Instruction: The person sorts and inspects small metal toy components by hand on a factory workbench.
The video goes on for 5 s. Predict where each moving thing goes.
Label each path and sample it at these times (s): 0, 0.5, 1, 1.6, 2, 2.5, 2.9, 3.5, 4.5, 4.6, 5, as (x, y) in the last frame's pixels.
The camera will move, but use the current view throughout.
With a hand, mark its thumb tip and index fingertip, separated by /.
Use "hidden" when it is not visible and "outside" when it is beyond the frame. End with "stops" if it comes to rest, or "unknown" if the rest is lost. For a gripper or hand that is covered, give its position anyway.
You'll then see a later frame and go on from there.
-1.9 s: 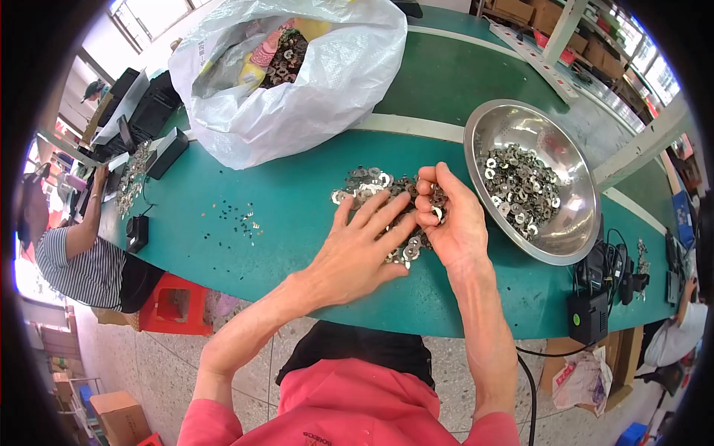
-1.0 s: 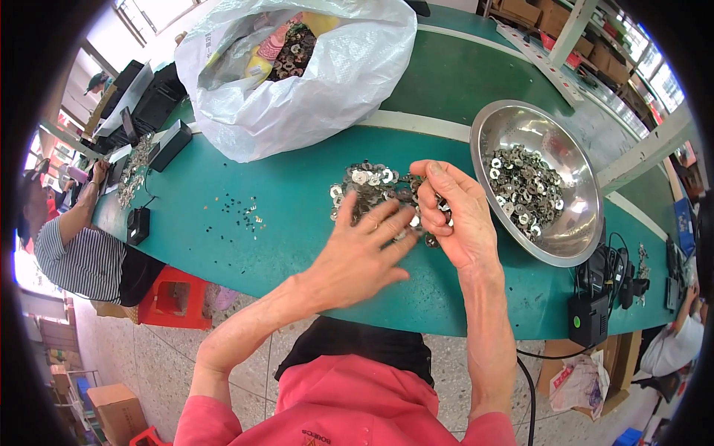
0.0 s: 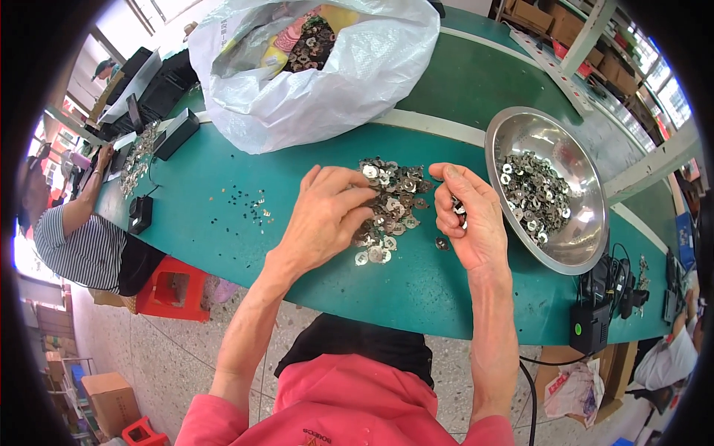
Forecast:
handful of small metal washers: (460, 210) (452, 216) (451, 217) (427, 226) (425, 228) (422, 229) (419, 227) hidden (431, 217) (431, 215) (436, 205)
left hand: (363, 209)/(368, 193) (373, 225)/(374, 220) (374, 224)/(379, 221) (373, 204)/(374, 198) (374, 199)/(380, 192) (368, 193)/(374, 185) (398, 206)/(407, 197) (428, 178)/(432, 176) (401, 184)/(409, 178) stops
right hand: (453, 169)/(433, 173) (434, 177)/(423, 181) (434, 176)/(423, 180) (408, 189)/(400, 194) (390, 203)/(390, 210) (402, 196)/(395, 204) (418, 189)/(407, 191) (360, 243)/(363, 253) (428, 179)/(414, 179) (431, 179)/(418, 177) (411, 196)/(414, 175)

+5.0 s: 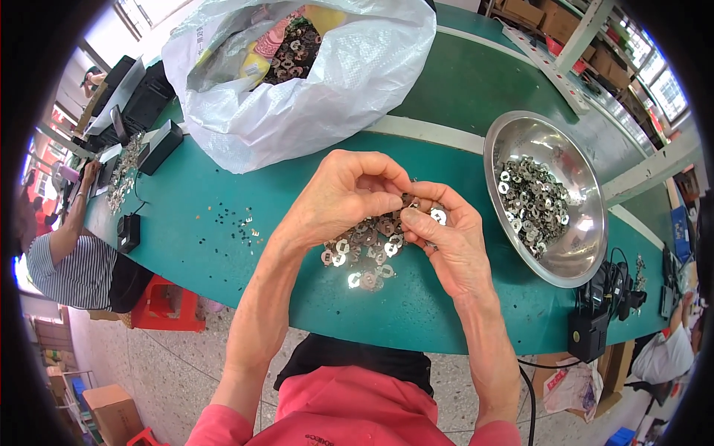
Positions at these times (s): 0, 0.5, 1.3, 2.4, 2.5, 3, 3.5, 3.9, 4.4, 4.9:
handful of small metal washers: (433, 222) (434, 220) (423, 231) hidden hidden hidden (419, 237) (425, 229) (424, 230) (411, 250)
left hand: (396, 203)/(405, 192) (395, 206)/(405, 189) (393, 184)/(400, 186) (444, 213)/(449, 212) (435, 211)/(440, 210) (419, 208)/(418, 207) (392, 228)/(397, 223) (364, 261)/(374, 246) (364, 257)/(365, 252) (376, 227)/(376, 217)
right hand: (407, 214)/(409, 189) (403, 218)/(408, 190) (420, 204)/(406, 191) (341, 302)/(337, 310) (345, 293)/(340, 302) (363, 267)/(353, 280) (418, 196)/(399, 203) (424, 189)/(405, 205) (422, 190)/(405, 205) (392, 209)/(384, 223)

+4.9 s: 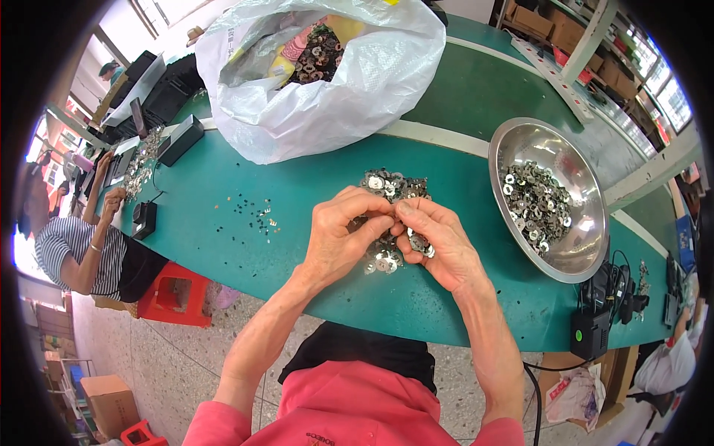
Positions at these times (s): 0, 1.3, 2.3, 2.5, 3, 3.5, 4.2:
left hand: (387, 221)/(388, 211) (364, 263)/(377, 249) (374, 229)/(381, 215) stops
right hand: (403, 203)/(395, 217) (409, 209)/(400, 206) (392, 222)/(391, 217) (399, 218)/(396, 212) (398, 217)/(394, 210) (404, 214)/(393, 213) (397, 217)/(387, 218)

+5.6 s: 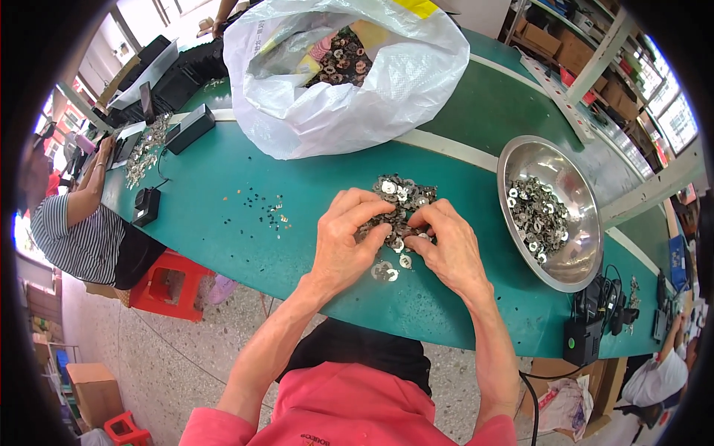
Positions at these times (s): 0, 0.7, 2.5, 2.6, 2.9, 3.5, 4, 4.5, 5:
left hand: (384, 229)/(390, 211) (394, 246)/(397, 240) (394, 239)/(400, 227) (393, 239)/(395, 229) (390, 235)/(391, 229) (388, 228)/(389, 224) (410, 233)/(421, 224) (377, 234)/(387, 228) (386, 228)/(393, 227)
right hand: (412, 242)/(416, 227) (416, 238)/(416, 226) (411, 232)/(409, 235) (413, 234)/(409, 236) (408, 233)/(403, 231) (420, 226)/(408, 228) (438, 206)/(416, 225) (442, 204)/(427, 221) (410, 237)/(406, 229)

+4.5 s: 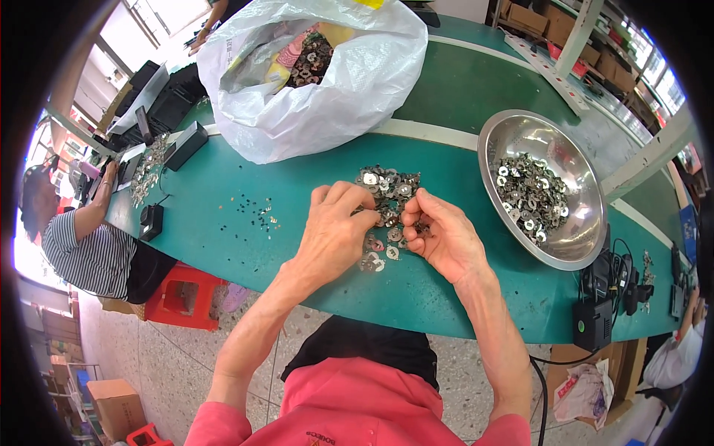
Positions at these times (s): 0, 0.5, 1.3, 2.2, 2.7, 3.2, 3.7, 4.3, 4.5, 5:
handful of small metal washers: (423, 226) (416, 224) hidden (409, 234) (414, 228) (413, 231) (400, 239) (413, 232) (417, 228) (410, 236)
left hand: (365, 226)/(374, 220) (369, 219)/(377, 218) (382, 222)/(386, 214) (392, 222)/(399, 211) (379, 252)/(383, 236) (363, 251)/(367, 244) (368, 235)/(373, 226) (371, 255)/(376, 237) (375, 267)/(380, 257) (380, 214)/(383, 213)
right hand: (425, 189)/(411, 209) (391, 225)/(389, 218) (396, 217)/(394, 230) (409, 209)/(397, 214) (416, 202)/(403, 209) (410, 205)/(401, 211) (396, 215)/(381, 221) (407, 209)/(399, 211) (414, 201)/(406, 208) (399, 216)/(392, 214)

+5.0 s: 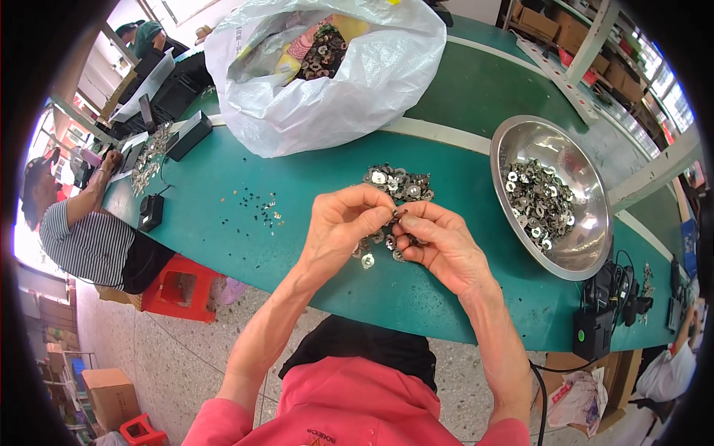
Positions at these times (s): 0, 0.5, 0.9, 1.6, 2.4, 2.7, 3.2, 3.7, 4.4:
handful of small metal washers: (416, 237) (421, 237) (418, 236) (429, 220) (421, 231) (419, 232) (426, 224) stops
left hand: (387, 214)/(390, 213) (387, 209)/(393, 205) (388, 216)/(393, 205) (386, 218)/(390, 207) (390, 215)/(394, 197) (389, 215)/(391, 195) stops

